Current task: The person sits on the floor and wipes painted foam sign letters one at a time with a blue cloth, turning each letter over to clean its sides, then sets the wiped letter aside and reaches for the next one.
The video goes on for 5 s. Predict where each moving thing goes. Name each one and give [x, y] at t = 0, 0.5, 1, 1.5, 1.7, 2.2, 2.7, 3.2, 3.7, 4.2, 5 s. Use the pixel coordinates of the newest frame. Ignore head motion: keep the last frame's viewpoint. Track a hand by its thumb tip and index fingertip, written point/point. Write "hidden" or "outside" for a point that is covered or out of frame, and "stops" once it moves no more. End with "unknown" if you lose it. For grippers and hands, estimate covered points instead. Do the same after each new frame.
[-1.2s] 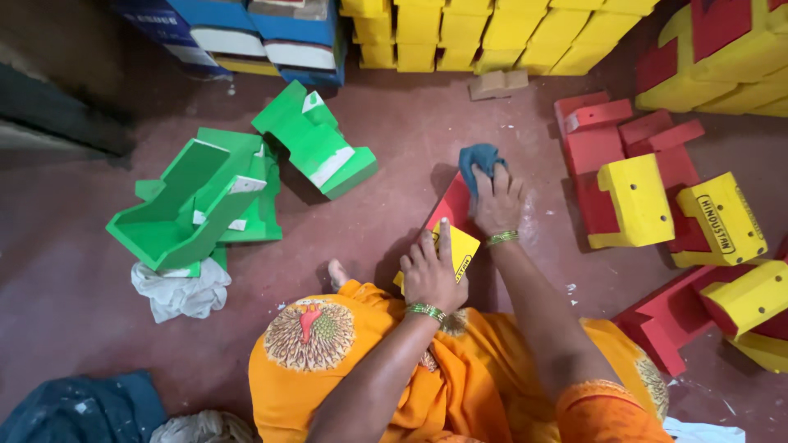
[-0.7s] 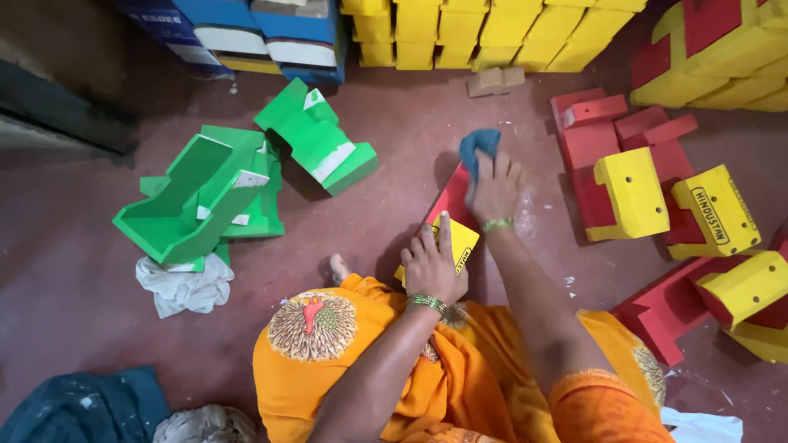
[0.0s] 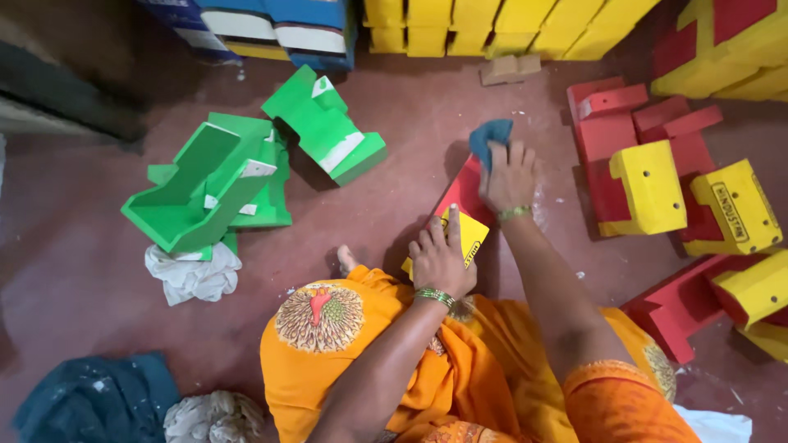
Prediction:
blue cloth: [490, 138] [486, 144] [486, 141] [475, 143] [474, 134] [470, 135] [500, 146] [547, 153] [454, 192] [484, 200] [364, 236]
red and yellow foam letter: [464, 212] [462, 211] [463, 211] [460, 211] [463, 210] [463, 211] [462, 209] [468, 205] [469, 208] [480, 221] [486, 229]
left hand: [466, 262]/[449, 206] [465, 261]/[449, 204] [466, 262]/[448, 205] [465, 263]/[449, 206] [464, 263]/[447, 207] [465, 265]/[449, 208] [467, 264]/[450, 206] [467, 259]/[449, 204] [467, 258]/[448, 205] [465, 263]/[464, 206] [358, 223]/[340, 194]
right hand: [484, 164]/[492, 142] [484, 168]/[489, 144] [481, 166]/[487, 142] [476, 164]/[476, 145] [471, 151]/[479, 140] [468, 159]/[472, 141] [490, 169]/[501, 145] [550, 158]/[561, 145] [465, 227]/[448, 197] [490, 226]/[478, 199] [401, 276]/[406, 238]

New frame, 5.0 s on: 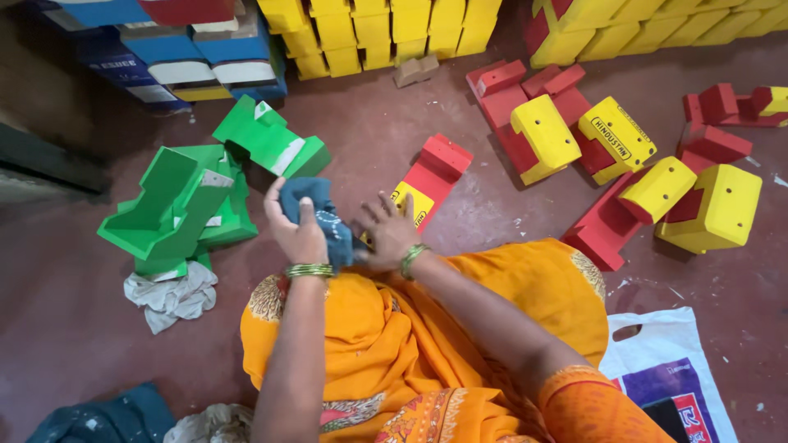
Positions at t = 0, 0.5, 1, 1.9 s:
blue cloth: [318, 215] [325, 212] [330, 213] [334, 219]
red and yellow foam letter: [421, 191] [459, 192] [469, 184] [578, 220]
right hand: [359, 247]/[357, 215] [420, 238]/[428, 217] [455, 213]/[463, 174] [612, 235]/[590, 231]

